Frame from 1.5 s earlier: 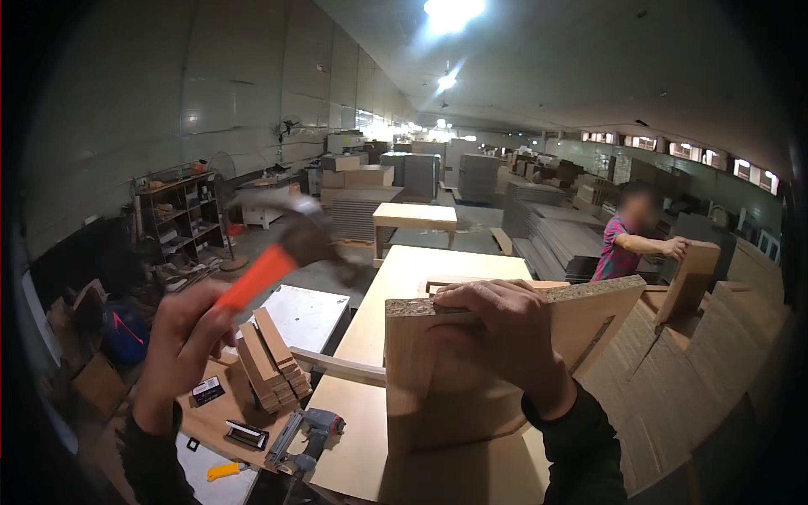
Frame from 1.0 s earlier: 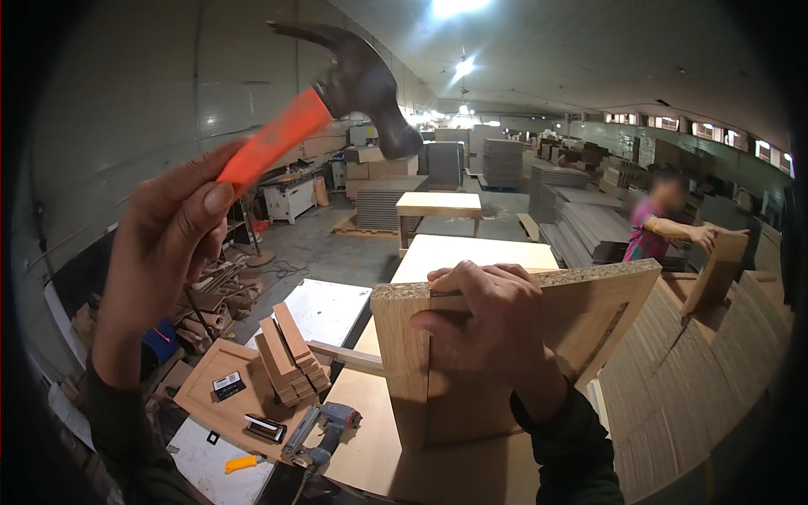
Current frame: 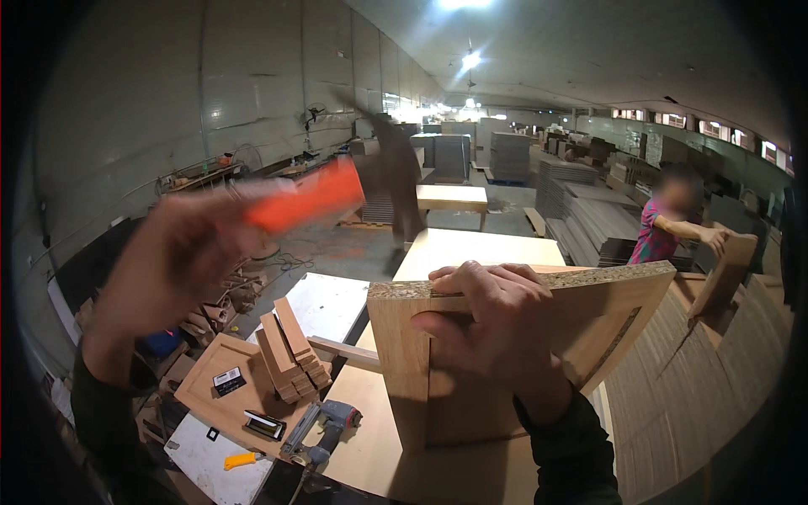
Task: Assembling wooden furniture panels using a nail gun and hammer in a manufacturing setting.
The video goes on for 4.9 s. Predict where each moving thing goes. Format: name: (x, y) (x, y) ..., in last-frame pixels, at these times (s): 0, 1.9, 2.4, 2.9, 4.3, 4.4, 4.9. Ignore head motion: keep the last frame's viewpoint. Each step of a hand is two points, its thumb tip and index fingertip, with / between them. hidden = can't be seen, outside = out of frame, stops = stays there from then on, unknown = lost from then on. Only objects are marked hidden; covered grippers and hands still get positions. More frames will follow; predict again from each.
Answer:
claw hammer with orange handle: (313, 198) (191, 453) (205, 468) (219, 481) (329, 123) (339, 158) (351, 182)
framed wooden cabinet door: (508, 360) (479, 350) (494, 338) (503, 355) (492, 329) (497, 331) (498, 336)
left hand: (254, 246)/(277, 201) (198, 458)/(200, 456) (266, 373)/(254, 358) (235, 492)/(224, 496) (306, 172)/(327, 138) (299, 195)/(317, 168) (321, 212)/(340, 175)
right hand: (416, 323)/(454, 291) (508, 267)/(522, 226) (503, 306)/(519, 261) (573, 251)/(579, 209) (478, 286)/(492, 238) (473, 290)/(499, 241) (479, 295)/(488, 241)

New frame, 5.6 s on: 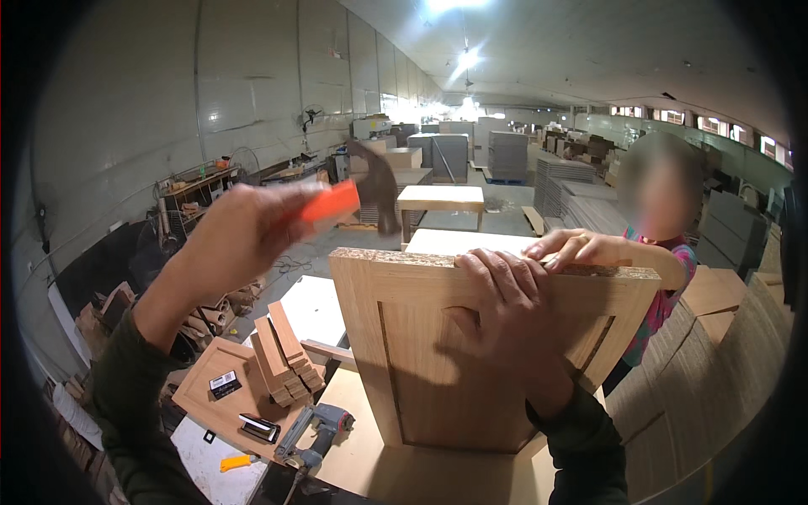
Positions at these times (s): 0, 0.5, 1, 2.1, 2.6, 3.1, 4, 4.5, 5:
claw hammer with orange handle: (326, 203) (293, 182) (200, 241) hidden hidden hidden hidden hidden hidden
framed wooden cabinet door: (480, 353) (483, 356) (470, 352) (480, 339) (565, 347) hidden hidden hidden hidden
left hand: (298, 233)/(322, 190) (295, 218)/(302, 184) (229, 266)/(230, 232) (435, 338)/(435, 308) (560, 369)/(556, 313) outside/(629, 469) unknown
right hand: (460, 308)/(467, 258) (424, 322)/(437, 263) (561, 317)/(588, 259) (548, 398)/(553, 389) (604, 449)/(619, 434) unknown

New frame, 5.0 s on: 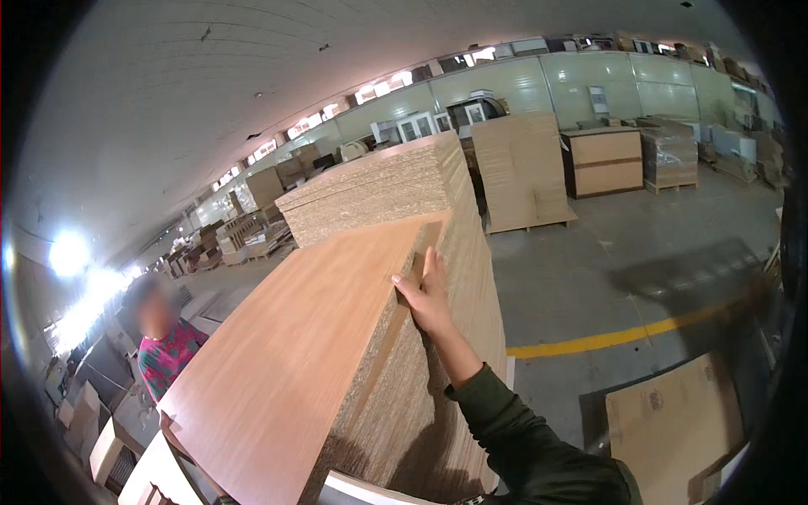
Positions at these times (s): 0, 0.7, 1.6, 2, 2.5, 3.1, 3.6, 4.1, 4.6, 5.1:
framed wooden cabinet door: (297, 347) (317, 329) (327, 320) (327, 335) (311, 333) hidden hidden hidden hidden hidden
left hand: (115, 307)/(114, 303) (159, 375)/(165, 362) (186, 371)/(200, 364) (183, 351)/(197, 349) (207, 365)/(185, 360) (410, 497)/(372, 486) unknown

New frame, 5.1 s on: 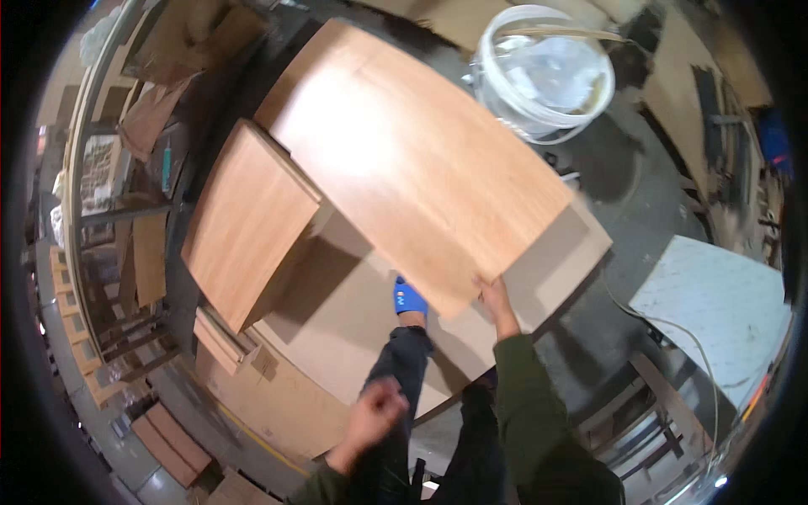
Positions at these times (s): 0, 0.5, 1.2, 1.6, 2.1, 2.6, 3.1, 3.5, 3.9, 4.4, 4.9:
flat wooden panel: (410, 164) (607, 417) outside outside outside (598, 502) stops
left hand: (400, 399)/(396, 383) (483, 444)/(503, 430) outside (665, 483)/(676, 473) (666, 476)/(679, 466) (661, 484)/(673, 476) (683, 476)/(692, 465) (673, 480)/(681, 469) (676, 476)/(683, 467) (662, 493)/(675, 482) (660, 496)/(673, 486)
right hand: (478, 275)/(483, 267) outside outside outside outside outside outside outside outside outside outside

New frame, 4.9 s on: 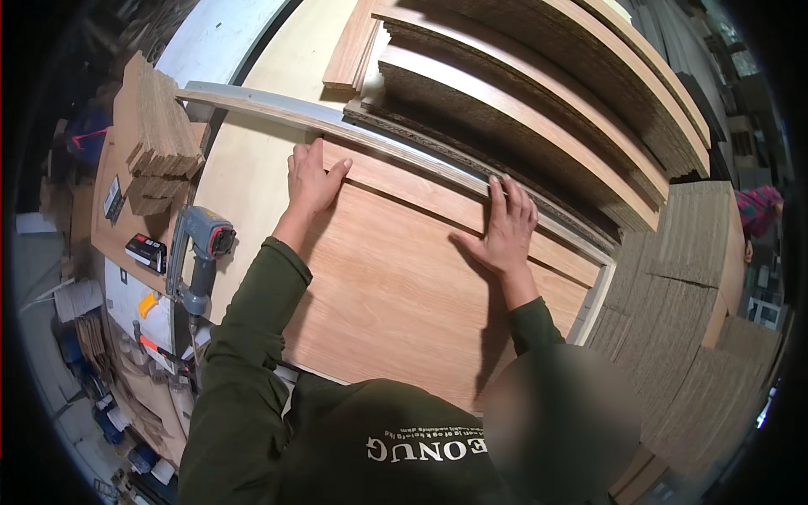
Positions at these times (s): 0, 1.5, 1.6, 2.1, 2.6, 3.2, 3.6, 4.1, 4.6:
gray pneumatic nail gun: (199, 255) (280, 171) (285, 171) (296, 166) (265, 182) (217, 225) (460, 280) (601, 265) (597, 268)
long wooden strip: (454, 206) (464, 214) (466, 215) (466, 215) (464, 210) (467, 206) (492, 213) (470, 210) (466, 215)
left hand: (347, 164)/(320, 142) (279, 190)/(281, 178) (283, 189)/(285, 177) (288, 185)/(291, 170) (264, 207)/(264, 184) (219, 246)/(217, 226) (454, 292)/(456, 263) (582, 275)/(580, 268) (581, 276)/(577, 269)
right hand: (454, 229)/(493, 179) (424, 209)/(462, 153) (423, 209)/(461, 152) (422, 208)/(461, 153) (423, 206)/(459, 151) (521, 261)/(579, 247) (579, 277)/(590, 268) (573, 263)/(596, 259) (572, 263)/(595, 259)

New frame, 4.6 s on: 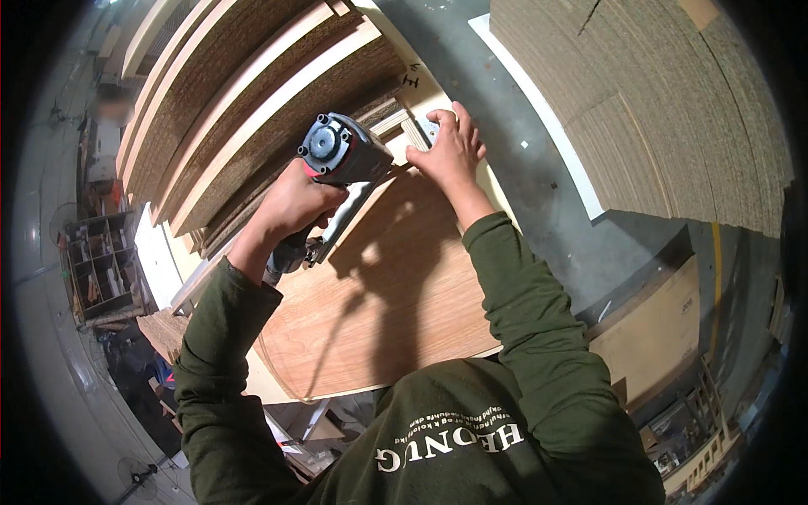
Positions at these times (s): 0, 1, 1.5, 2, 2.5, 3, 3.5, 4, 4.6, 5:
gray pneumatic nail gun: (332, 174) (280, 282) (232, 346) (234, 353) (234, 353) (234, 353) (234, 353) (234, 353) (234, 353) (235, 343)
long wooden strip: (316, 217) (311, 212) (317, 196) stops
short wooden strip: hidden hidden hidden (168, 329) (232, 321) (258, 344) (258, 344) (258, 344) (257, 341) (264, 357)
short wooden strip: hidden hidden hidden (167, 337) (220, 337) (467, 264) (456, 235) (461, 223) (464, 236) (466, 233)
left hand: (342, 192)/(340, 188) (294, 296)/(285, 284) (255, 338)/(238, 334) (174, 335)/(165, 345) (248, 389)/(232, 369) (331, 357)/(300, 335) (460, 231)/(421, 197) (443, 248)/(403, 211) (274, 329)/(248, 320) (254, 337)/(230, 327)
right hand: (411, 151)/(435, 116) (405, 145)/(425, 99) (278, 90)/(247, 65) (377, 336)/(362, 307) (241, 364)/(250, 320) (460, 278)/(476, 260) (472, 324)/(480, 286) (490, 322)/(479, 269) (494, 322)/(483, 265) (500, 313)/(489, 257)

